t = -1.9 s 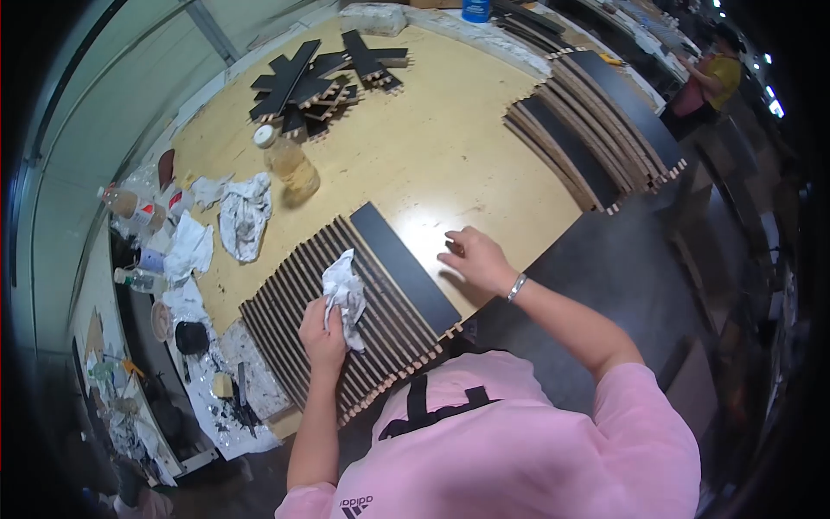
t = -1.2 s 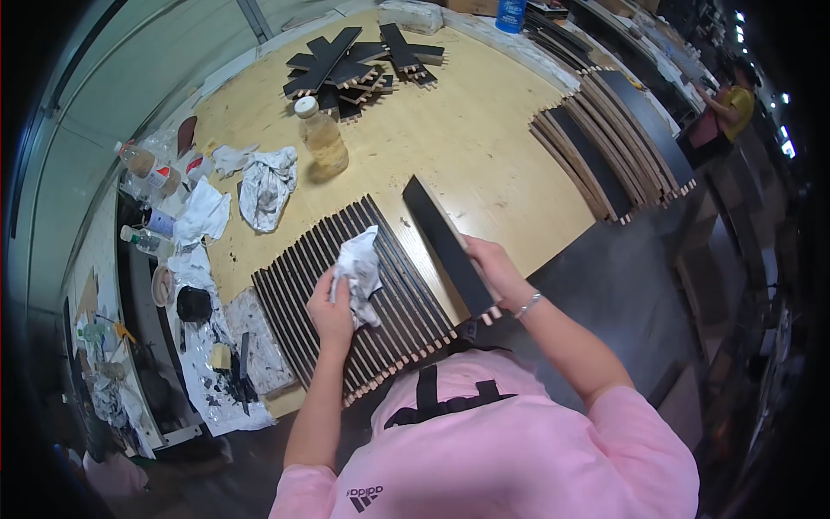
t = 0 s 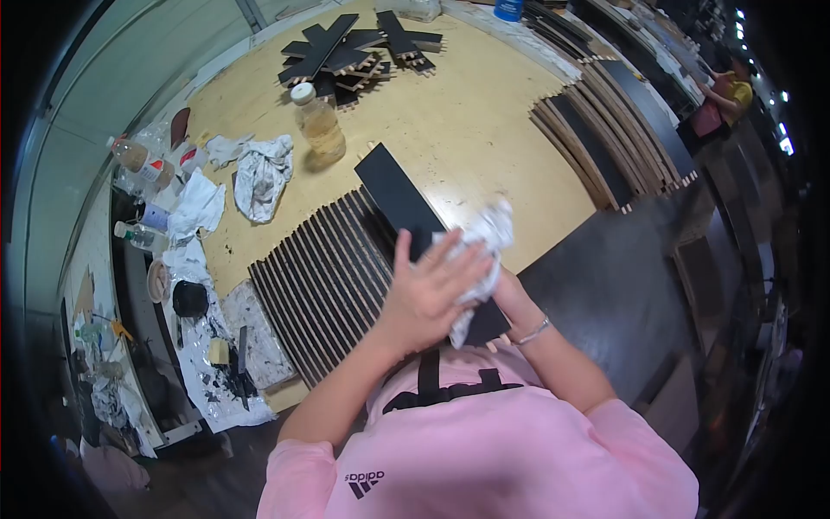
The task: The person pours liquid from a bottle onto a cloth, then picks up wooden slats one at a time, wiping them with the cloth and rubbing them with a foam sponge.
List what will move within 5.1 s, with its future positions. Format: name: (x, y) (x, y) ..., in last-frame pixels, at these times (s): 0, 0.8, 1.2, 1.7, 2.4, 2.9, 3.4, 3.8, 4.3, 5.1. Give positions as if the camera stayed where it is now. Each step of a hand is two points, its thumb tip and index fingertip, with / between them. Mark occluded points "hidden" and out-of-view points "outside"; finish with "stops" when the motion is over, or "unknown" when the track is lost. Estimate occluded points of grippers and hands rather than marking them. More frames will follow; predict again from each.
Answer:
black wooden slat with dowels: (428, 241) (422, 263) (454, 266) (450, 278) (466, 213) (424, 216) (356, 249) (351, 242) (309, 330) (338, 272)
stained white cloth: (482, 259) (397, 280) (345, 241) (417, 218) (511, 312) (351, 286) stops
yellow foam sponge: (218, 352) (218, 352) (218, 352) (218, 352) (218, 352) (218, 352) (218, 352) (218, 352) (218, 352) (214, 334)
left hand: (461, 290)/(478, 251) (394, 242)/(391, 227) (339, 224)/(339, 216) (425, 231)/(423, 190) (463, 348)/(492, 331) (408, 316)/(407, 300) (386, 331)/(386, 318) (327, 336)/(315, 315) (243, 317)/(242, 295) (220, 351)/(200, 342)
right hand: (482, 247)/(450, 258) (442, 317)/(441, 275) (468, 302)/(454, 283) (471, 255)/(437, 275) (494, 204)/(455, 224) (455, 208)/(409, 239) (381, 247)/(353, 254) (386, 212)/(350, 214) (324, 314)/(294, 317) (357, 260)/(321, 265)

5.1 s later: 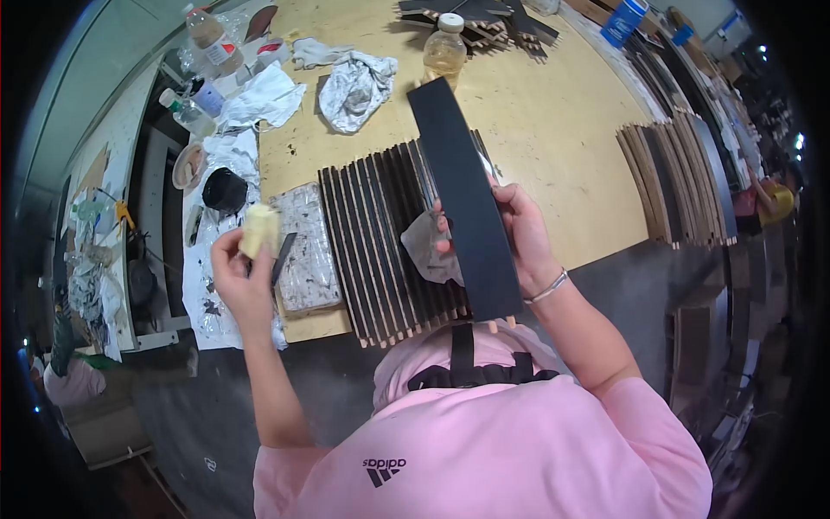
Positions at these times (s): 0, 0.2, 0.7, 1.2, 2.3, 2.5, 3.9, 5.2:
black wooden slat with dowels: (467, 197) (498, 186) (579, 181) (592, 181) (591, 190) (575, 193) (554, 199) (597, 192)
yellow foam sponge: (259, 231) (387, 259) (501, 295) (504, 293) (519, 268) (512, 252) (547, 301) (535, 289)
left hand: (267, 250)/(245, 234) (386, 290)/(356, 254) (496, 321)/(508, 288) (504, 316)/(518, 283) (514, 294)/(532, 261) (504, 285)/(532, 249) (526, 326)/(565, 307) (519, 303)/(541, 272)
right hand: (497, 191)/(451, 184) (521, 171)/(482, 160) (592, 173)/(567, 158) (605, 176)/(583, 161) (605, 180)/(570, 176) (590, 178)/(561, 172) (562, 183)/(539, 169) (608, 187)/(590, 171)

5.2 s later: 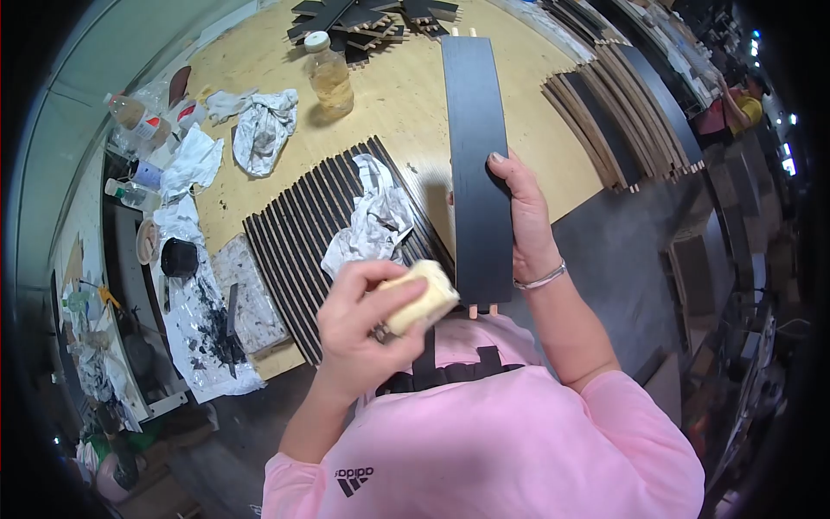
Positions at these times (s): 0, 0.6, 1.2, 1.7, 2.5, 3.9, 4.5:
black wooden slat with dowels: (480, 169) (420, 218) (427, 235) (443, 220) (462, 187) (470, 176) (383, 210)
stained white cloth: (370, 221) (370, 221) (370, 221) (370, 221) (356, 208) (378, 248) (318, 268)
yellow foam sponge: (418, 298) (373, 224) (280, 218) (197, 275) (201, 301) stops
left hand: (410, 314)/(417, 280) (363, 257)/(382, 227) (283, 244)/(276, 211) (206, 281)/(194, 272) (377, 224)/(385, 189) (353, 239)/(366, 226) (278, 264)/(304, 246)
right hand: (490, 159)/(467, 148) (441, 214)/(411, 209) (456, 250)/(430, 237) (460, 238)/(444, 223) (477, 171)/(460, 172) (490, 157)/(454, 150) (392, 191)/(379, 187)

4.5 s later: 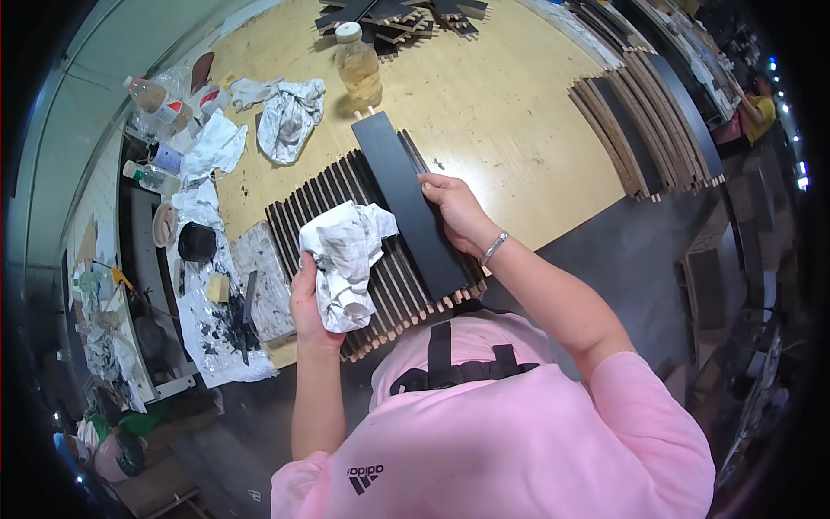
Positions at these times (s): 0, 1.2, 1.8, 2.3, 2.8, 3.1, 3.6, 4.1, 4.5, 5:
black wooden slat with dowels: (410, 205) (484, 184) (530, 182) (532, 183) (522, 179) (505, 188) (507, 185) (470, 212) (464, 231) (473, 246)
stained white cloth: (344, 259) (359, 246) stops
yellow foam sponge: (218, 287) (237, 270) (427, 297) (441, 308) (390, 280) (418, 286) (422, 293) (468, 290) (446, 267) (238, 231)
left hand: (302, 254)/(330, 237) (249, 289)/(228, 277) (426, 322)/(421, 297) (436, 328)/(434, 302) (392, 312)/(383, 274) (412, 314)/(410, 277) (417, 317)/(423, 285) (449, 313)/(475, 287) (425, 286)/(450, 261) (237, 250)/(224, 228)
right hand: (421, 186)/(407, 181) (488, 165)/(489, 138) (540, 162)/(540, 138) (544, 161)/(543, 139) (523, 157)/(507, 155) (507, 166)/(497, 165) (508, 162)/(498, 163) (469, 195)/(453, 180) (468, 223)/(446, 205) (494, 255)/(468, 224)

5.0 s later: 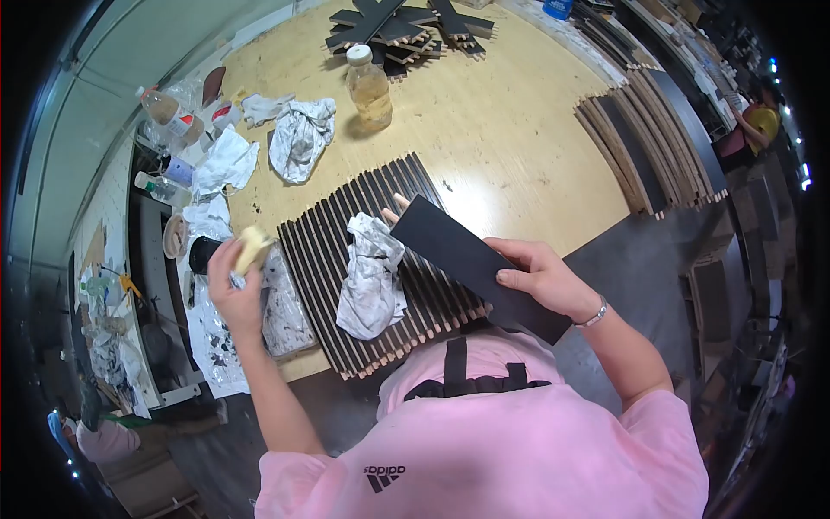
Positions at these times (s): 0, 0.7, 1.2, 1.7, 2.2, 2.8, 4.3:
black wooden slat with dowels: (480, 269) (478, 271) (497, 284) (506, 290) (531, 276) (569, 250) (643, 152)
yellow foam sponge: (252, 249) (230, 304) stops
left hand: (250, 267)/(238, 246) (331, 288)/(323, 268) (409, 279)/(411, 268) (425, 280)/(431, 276) (465, 255)/(466, 251) (545, 223)/(534, 212) (457, 240)/(454, 220)
right hand: (500, 278)/(476, 248) (503, 290)/(486, 256) (521, 298)/(501, 268) (541, 301)/(521, 267) (558, 290)/(541, 259) (577, 253)/(557, 259) (499, 236)/(499, 220)

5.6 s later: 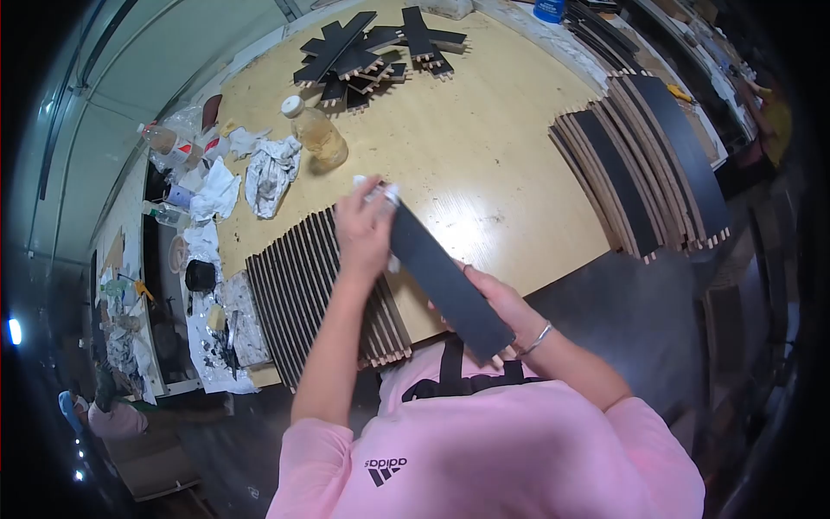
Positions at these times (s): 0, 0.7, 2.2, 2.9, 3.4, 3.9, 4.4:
black wooden slat with dowels: (444, 279) (451, 226) (504, 210) (490, 182) (460, 165) (470, 159) (472, 168)
stained white cloth: (385, 214) (489, 247) (532, 305) (496, 314) (487, 300) stops
left hand: (396, 217)/(396, 194) (470, 271)/(487, 253) (514, 326)/(530, 316) (492, 288)/(493, 277) (480, 278)/(477, 266) stops
right hand: (468, 261)/(437, 270) (490, 232)/(461, 229) (530, 203)/(498, 202) (515, 211)/(484, 194) (500, 283)/(481, 217) stops

